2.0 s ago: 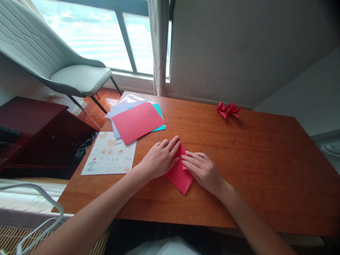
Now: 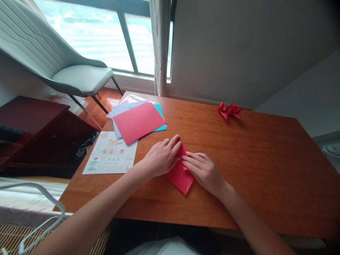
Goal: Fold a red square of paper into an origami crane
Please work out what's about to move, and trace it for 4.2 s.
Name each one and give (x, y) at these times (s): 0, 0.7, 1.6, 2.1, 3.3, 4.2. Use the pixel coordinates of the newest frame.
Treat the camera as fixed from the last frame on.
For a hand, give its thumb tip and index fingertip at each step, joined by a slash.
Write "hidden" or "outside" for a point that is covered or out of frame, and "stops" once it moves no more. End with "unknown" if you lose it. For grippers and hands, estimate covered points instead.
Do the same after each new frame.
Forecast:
left hand: (179, 157)/(181, 143) (178, 157)/(180, 142) (176, 159)/(181, 150) stops
right hand: (188, 168)/(181, 164) (187, 168)/(181, 164) (188, 168)/(181, 164) (185, 143)/(185, 145) (185, 150)/(189, 147) (181, 133)/(184, 135)

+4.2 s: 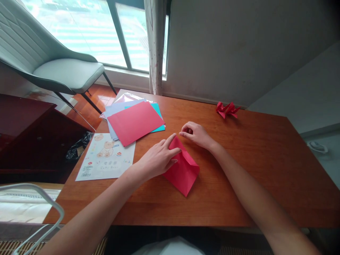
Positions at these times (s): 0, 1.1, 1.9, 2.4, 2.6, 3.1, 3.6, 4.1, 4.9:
red origami paper square being folded: (181, 165) (182, 165) (181, 164) (181, 164) (181, 163) (185, 157) (184, 157) (183, 158) (186, 162)
left hand: (175, 159)/(180, 153) (173, 159)/(182, 152) (174, 160)/(182, 153) (172, 154)/(180, 145) (170, 146)/(170, 137) (172, 151)/(169, 145) (172, 146)/(173, 143) (174, 157)/(183, 141) (174, 159)/(184, 146)
right hand: (180, 134)/(184, 135) (182, 142)/(188, 138) (177, 133)/(183, 130) (183, 140)/(183, 137) (189, 150)/(188, 142) (200, 143)/(196, 138) (185, 153)/(178, 147) (185, 152)/(180, 144) (189, 147)/(185, 143)

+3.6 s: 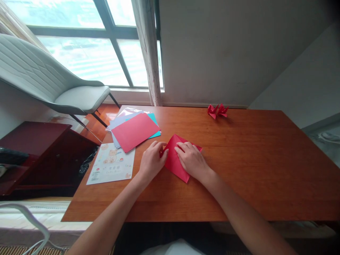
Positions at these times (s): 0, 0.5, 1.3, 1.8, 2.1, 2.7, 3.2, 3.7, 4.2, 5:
red origami paper square being folded: (179, 158) (179, 159) (181, 162) (183, 163) (183, 163) (183, 164) (183, 163) (183, 164) (184, 164) (186, 161)
left hand: (167, 149)/(168, 146) (169, 159)/(176, 144) (171, 161)/(178, 148) (173, 164)/(181, 151) (173, 164)/(181, 151) (173, 164)/(182, 151) (173, 164)/(182, 151) (173, 164)/(182, 151) stops
right hand: (179, 155)/(173, 150) (180, 153)/(175, 147) (183, 149)/(180, 145) (184, 149)/(183, 138) (184, 149)/(182, 139) (183, 149)/(181, 138) (182, 146)/(180, 137) (181, 146)/(180, 137) (179, 143)/(179, 139) (179, 139)/(183, 138)

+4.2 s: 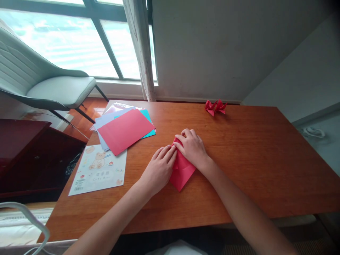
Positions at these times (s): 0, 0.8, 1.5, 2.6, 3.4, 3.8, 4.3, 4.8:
left hand: (171, 165)/(178, 151) (172, 165)/(178, 151) (171, 165)/(178, 152) (176, 166)/(179, 159) stops
right hand: (175, 143)/(176, 138) (175, 138)/(179, 136) (178, 132)/(179, 134) (170, 144)/(173, 129) (175, 137)/(175, 127) (176, 133)/(177, 121) (171, 148)/(169, 126) (185, 124)/(183, 121)

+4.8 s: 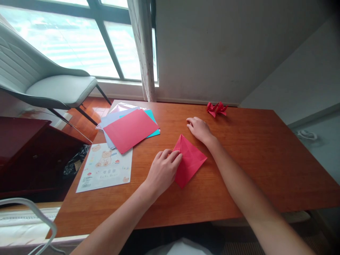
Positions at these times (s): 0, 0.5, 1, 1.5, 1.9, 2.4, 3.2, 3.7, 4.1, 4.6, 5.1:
red origami paper square being folded: (187, 159) (184, 163) (183, 166) (181, 170) (179, 172) (178, 173) (178, 169) (179, 170) (179, 173) stops
left hand: (176, 163)/(182, 157) (167, 151)/(171, 143) (171, 156)/(171, 157) (170, 158)/(175, 151) (169, 158)/(174, 150) (170, 158)/(173, 153) (163, 152)/(167, 149) (170, 157)/(173, 148) stops
right hand: (188, 124)/(186, 122) (187, 144)/(186, 137) (193, 149)/(194, 148) (196, 162)/(190, 155) (194, 171)/(182, 160) (191, 173)/(179, 169) (194, 162)/(190, 153) (194, 164)/(188, 153) (193, 169)/(181, 162) (190, 173)/(181, 168) (189, 173)/(180, 169)

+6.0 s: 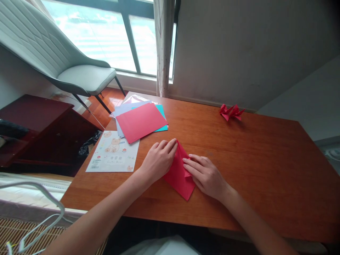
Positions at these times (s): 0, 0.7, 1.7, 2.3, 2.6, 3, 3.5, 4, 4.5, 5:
left hand: (172, 155)/(178, 144) (178, 170)/(183, 159) stops
right hand: (192, 172)/(182, 166) (191, 174)/(182, 166) (182, 147)/(178, 142) (181, 144)/(178, 142) (179, 140)/(179, 139) (178, 138)/(181, 139) (178, 138)/(180, 139) (176, 141)/(180, 140) (176, 141)/(180, 139) (187, 154)/(187, 152)

